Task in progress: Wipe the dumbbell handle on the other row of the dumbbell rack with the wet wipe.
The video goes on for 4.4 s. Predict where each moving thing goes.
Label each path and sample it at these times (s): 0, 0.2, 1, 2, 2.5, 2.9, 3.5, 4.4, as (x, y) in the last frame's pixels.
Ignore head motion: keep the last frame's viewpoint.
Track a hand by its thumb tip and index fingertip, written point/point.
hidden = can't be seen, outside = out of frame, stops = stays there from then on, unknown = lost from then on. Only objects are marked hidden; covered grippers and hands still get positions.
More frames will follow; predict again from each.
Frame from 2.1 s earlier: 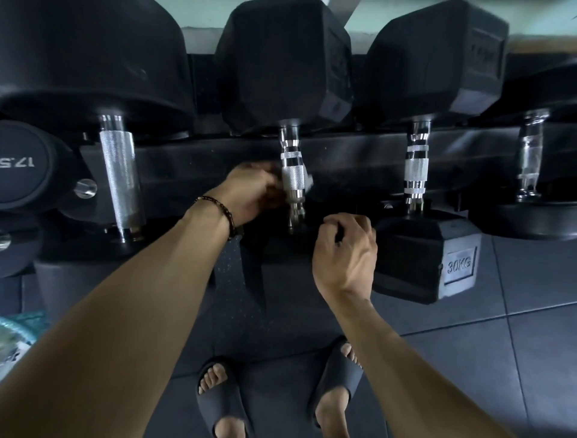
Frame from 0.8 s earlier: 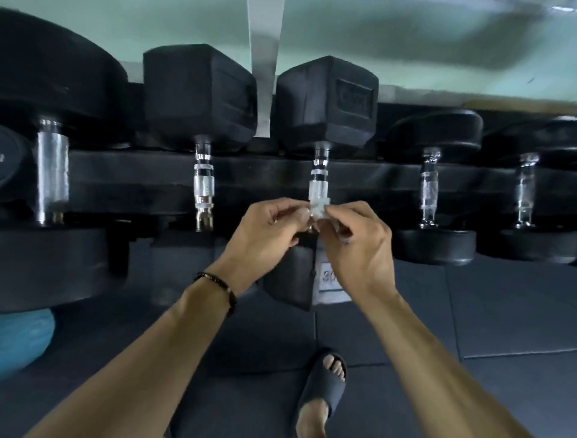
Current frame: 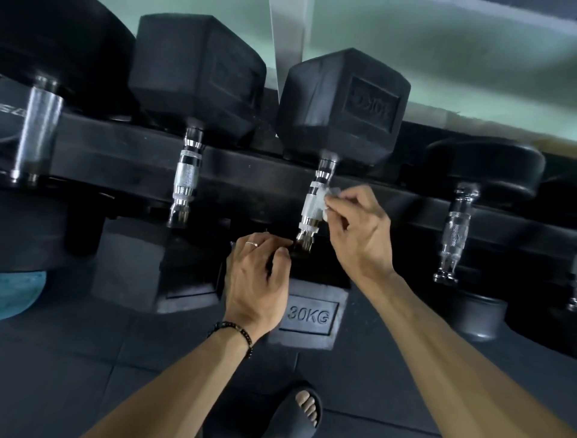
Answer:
white wet wipe: (323, 199) (328, 170) (300, 230) (317, 177) (330, 181) (328, 215) (329, 194) (337, 174)
right hand: (331, 203)/(327, 197) (329, 183)/(324, 174) (303, 233)/(296, 231) (319, 180)/(316, 183) (331, 183)/(330, 191) (327, 211)/(324, 212) (330, 187)/(321, 208) (338, 175)/(331, 190)

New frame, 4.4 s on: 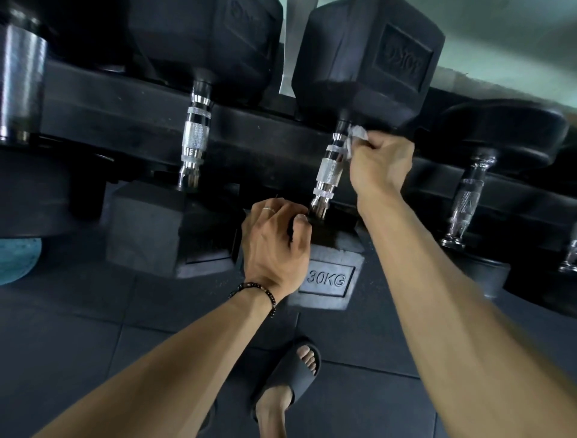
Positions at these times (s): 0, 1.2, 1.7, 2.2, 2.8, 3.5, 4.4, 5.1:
white wet wipe: (355, 138) (318, 193) (352, 161) (326, 139) (315, 190) (349, 203) (338, 143) (345, 141)
left hand: (297, 214)/(305, 217) (298, 214)/(308, 213) (297, 213)/(306, 214) (296, 214)/(307, 214) (298, 214)/(307, 214) (301, 211)/(308, 204) (339, 141)/(341, 151) (352, 130)/(339, 144)
right hand: (355, 139)/(347, 155) (331, 204)/(322, 191) (350, 171)/(342, 159) (344, 157)/(337, 143) (331, 198)/(318, 186) (361, 195)/(348, 182) (357, 231)/(339, 225) (355, 231)/(340, 223)

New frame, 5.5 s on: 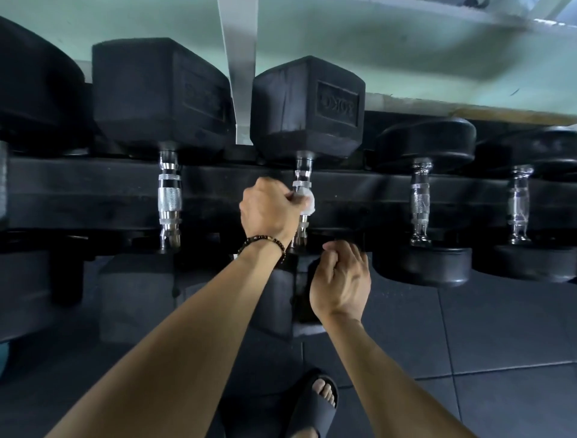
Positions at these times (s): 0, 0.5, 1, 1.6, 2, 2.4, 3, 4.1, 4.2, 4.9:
white wet wipe: (306, 200) (299, 231) (292, 204) (289, 223) (287, 210) (293, 176) (299, 213) (290, 211) (292, 208) (300, 198)
left hand: (308, 196)/(296, 205) (306, 227)/(294, 227) (288, 207)/(291, 216) (292, 221)/(295, 217) (293, 213)/(296, 211) (295, 183)/(295, 175) (288, 220)/(299, 218) (290, 214)/(299, 214) (288, 205)/(300, 203) (305, 201)/(293, 195)

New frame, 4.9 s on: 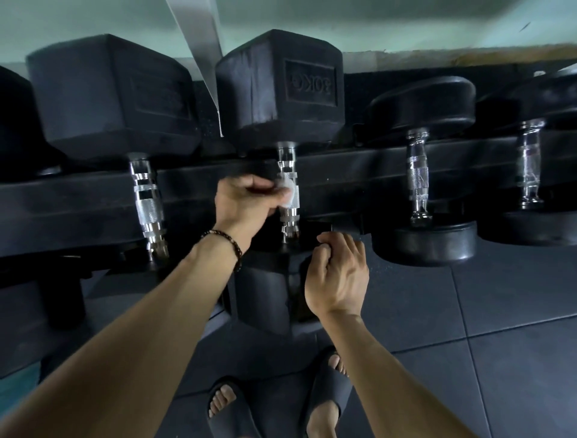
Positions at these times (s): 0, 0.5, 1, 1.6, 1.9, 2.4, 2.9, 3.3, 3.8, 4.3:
white wet wipe: (286, 191) (306, 229) (435, 212) (427, 143) (421, 153) (422, 155) (427, 202) (417, 201) (430, 175) (435, 163)
left hand: (292, 193)/(277, 188) (313, 226)/(304, 216) (440, 219)/(431, 214) (412, 209)/(414, 212) (415, 210)/(414, 217) (414, 209)/(412, 221) (414, 210)/(413, 219) (414, 211)/(416, 221) (411, 209)/(411, 217) (412, 211)/(411, 219)
right hand: (329, 245)/(315, 240) (314, 241)/(325, 218) (436, 209)/(426, 210) (430, 145)/(424, 144) (428, 151)/(419, 152) (432, 153)/(432, 162) (425, 206)/(435, 205) (421, 200)/(422, 201) (428, 174)/(432, 176) (426, 159)/(431, 160)

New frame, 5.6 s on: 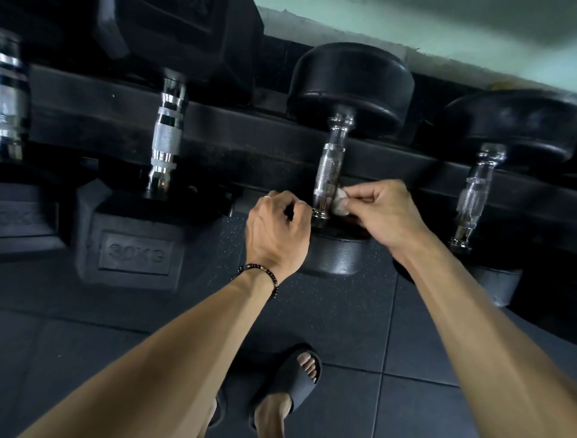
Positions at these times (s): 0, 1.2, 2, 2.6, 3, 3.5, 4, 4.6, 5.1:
white wet wipe: (340, 201) (316, 186) (347, 189) (332, 186) (336, 167) (338, 158) (326, 183) (330, 191) (325, 196)
left hand: (297, 203)/(307, 216) (297, 202)/(306, 215) (297, 203)/(307, 215) (337, 181)/(329, 173) (341, 157)/(327, 160) (349, 141)/(330, 147) (326, 169)/(315, 165) (338, 187)/(323, 187) (330, 196)/(317, 192)
right hand: (336, 202)/(330, 193) (332, 191)/(323, 179) (354, 192)/(344, 185) (368, 191)/(357, 190) (366, 212)/(347, 209) (365, 220)/(343, 211) (366, 220)/(342, 214) (364, 219)/(342, 215) (363, 219)/(343, 218)

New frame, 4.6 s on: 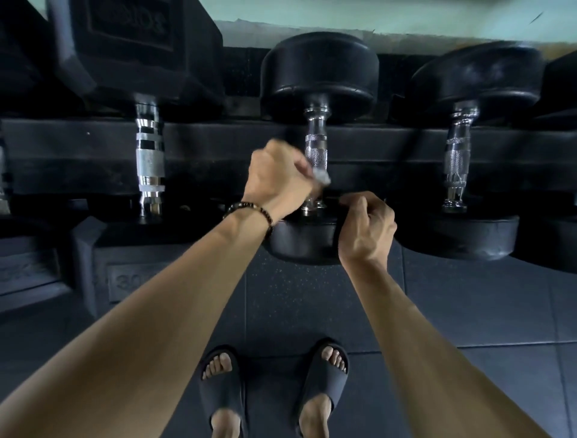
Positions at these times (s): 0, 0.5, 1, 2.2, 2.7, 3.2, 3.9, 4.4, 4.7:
white wet wipe: (319, 180) (316, 187) (317, 169) (315, 133) (309, 157) (302, 160) (301, 138) (309, 137) (298, 153)
left hand: (326, 175)/(312, 178) (321, 185)/(307, 184) (325, 170)/(307, 171) (318, 131)/(314, 136) (316, 156)/(307, 151) (305, 163)/(295, 154) (301, 144)/(301, 136) (310, 146)/(316, 134) (299, 161)/(302, 151)
right hand: (358, 199)/(337, 200) (357, 201)/(338, 204) (357, 200)/(339, 205) (360, 201)/(338, 202) (360, 201)/(337, 206) (361, 201)/(340, 202) (359, 203)/(341, 209) (353, 200)/(338, 209) (342, 198)/(331, 204)

